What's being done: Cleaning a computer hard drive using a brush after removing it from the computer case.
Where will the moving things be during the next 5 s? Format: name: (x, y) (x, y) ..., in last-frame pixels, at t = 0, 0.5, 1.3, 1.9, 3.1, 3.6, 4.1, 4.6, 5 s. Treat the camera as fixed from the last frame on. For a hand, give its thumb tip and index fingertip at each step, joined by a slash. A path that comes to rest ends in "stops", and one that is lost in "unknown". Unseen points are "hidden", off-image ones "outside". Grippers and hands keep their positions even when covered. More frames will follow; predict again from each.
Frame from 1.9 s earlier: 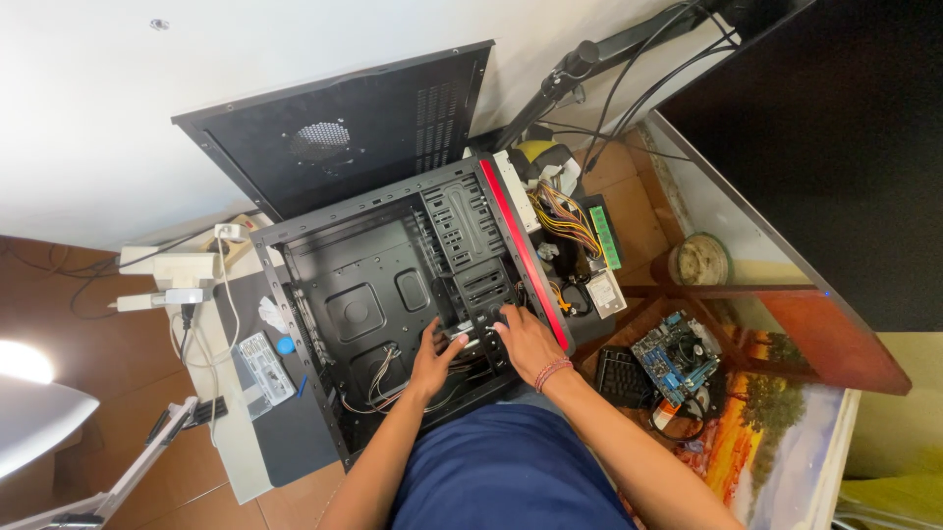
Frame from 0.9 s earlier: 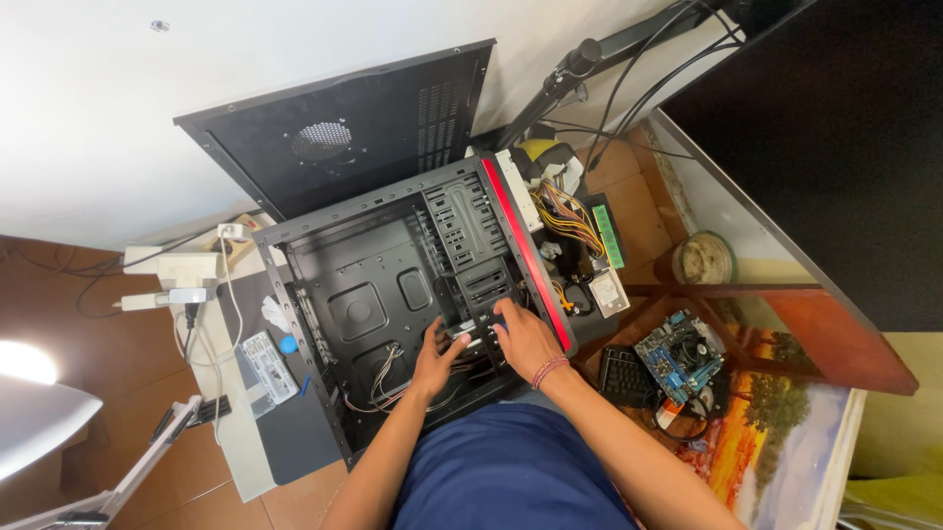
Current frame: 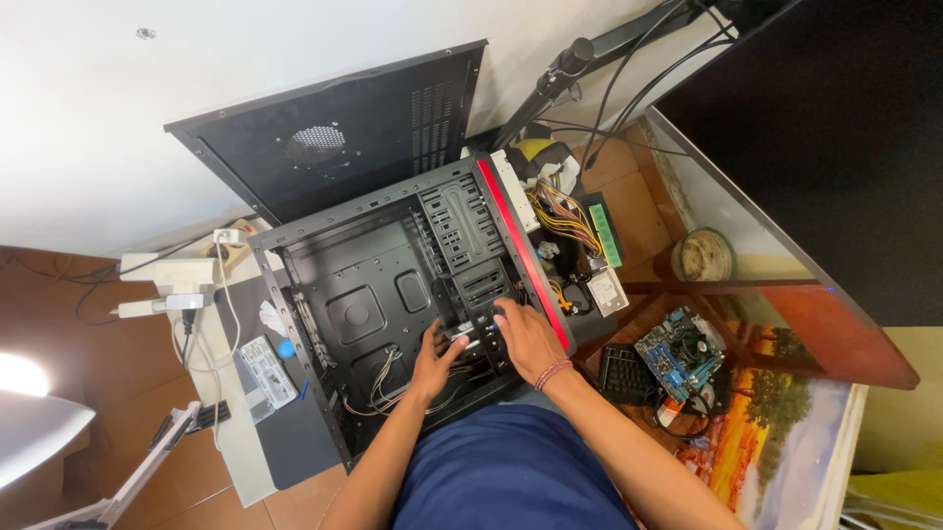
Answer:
right hand: (497, 318)/(497, 305) (496, 330)/(502, 318) (506, 325)/(508, 314) (507, 330)/(508, 317) (509, 332)/(509, 321) (513, 334)/(514, 327) (514, 339)/(510, 333) (517, 339)/(513, 331) (526, 301)/(527, 285)

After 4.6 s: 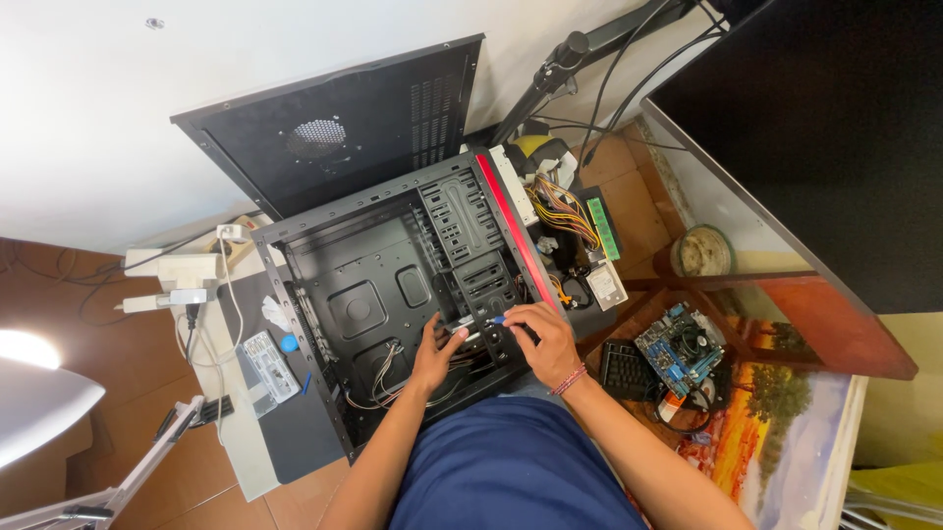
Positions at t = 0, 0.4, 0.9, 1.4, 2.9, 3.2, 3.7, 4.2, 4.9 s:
right hand: (514, 328)/(509, 321) (522, 291)/(523, 275) (483, 328)/(493, 319) (481, 323)/(492, 320) (508, 312)/(495, 294) (508, 314)/(502, 309) (482, 326)/(491, 326) (481, 324)/(491, 325) (484, 325)/(492, 317)

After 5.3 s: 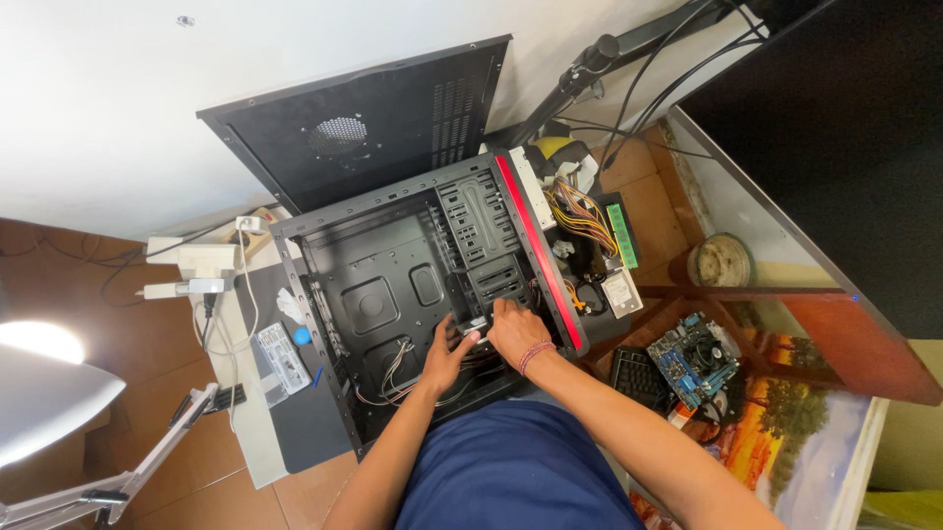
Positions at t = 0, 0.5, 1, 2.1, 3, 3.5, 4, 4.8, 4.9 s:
small blue-handled screwdriver: (492, 321) (506, 318) (516, 328) (485, 334) (507, 329) (524, 324) (566, 300) (561, 312) (562, 311)
left hand: (475, 336)/(448, 314) (476, 335)/(450, 314) (500, 345)/(488, 318) (358, 361)/(360, 355) (276, 393)/(272, 392) (270, 382)/(271, 377) (427, 348)/(421, 333) (504, 366)/(481, 324) (506, 365)/(483, 324)
right hand: (496, 327)/(505, 315) (502, 322)/(512, 314) (503, 322)/(501, 329) (464, 337)/(472, 344) (488, 334)/(488, 331) (517, 309)/(504, 296) (568, 283)/(566, 277) (559, 292)/(559, 296) (559, 293)/(560, 297)

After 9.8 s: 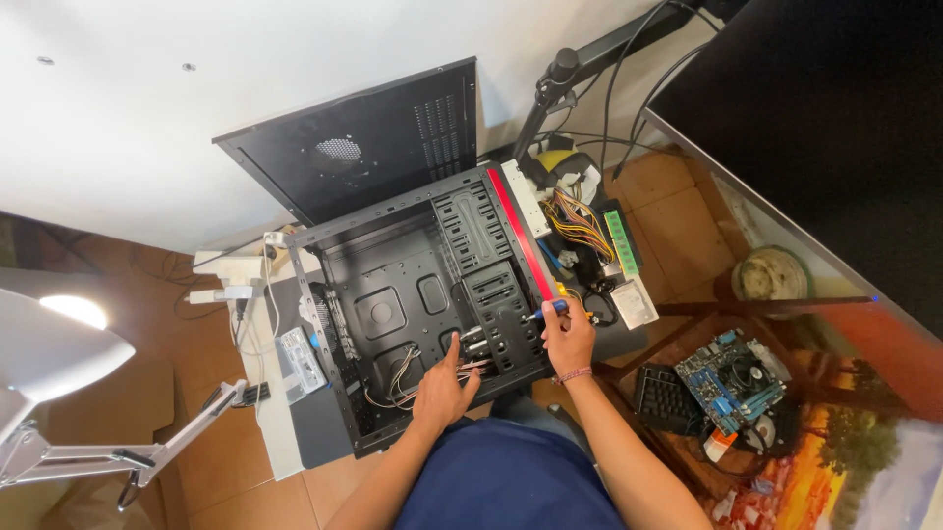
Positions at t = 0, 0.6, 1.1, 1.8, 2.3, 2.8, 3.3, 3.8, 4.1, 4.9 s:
small blue-handled screwdriver: (548, 309) (539, 313) (526, 313) (529, 314) (529, 315) (529, 317) (527, 317) (524, 319) (522, 315) (538, 321)
right hand: (546, 305)/(549, 307) (535, 311)/(540, 309) (527, 318)/(526, 310) (525, 317)/(537, 310) (533, 306)/(555, 316) (531, 316)/(551, 317) (533, 322)/(545, 321) (535, 324)/(541, 321) (540, 322)/(537, 321) (536, 326)/(538, 314)

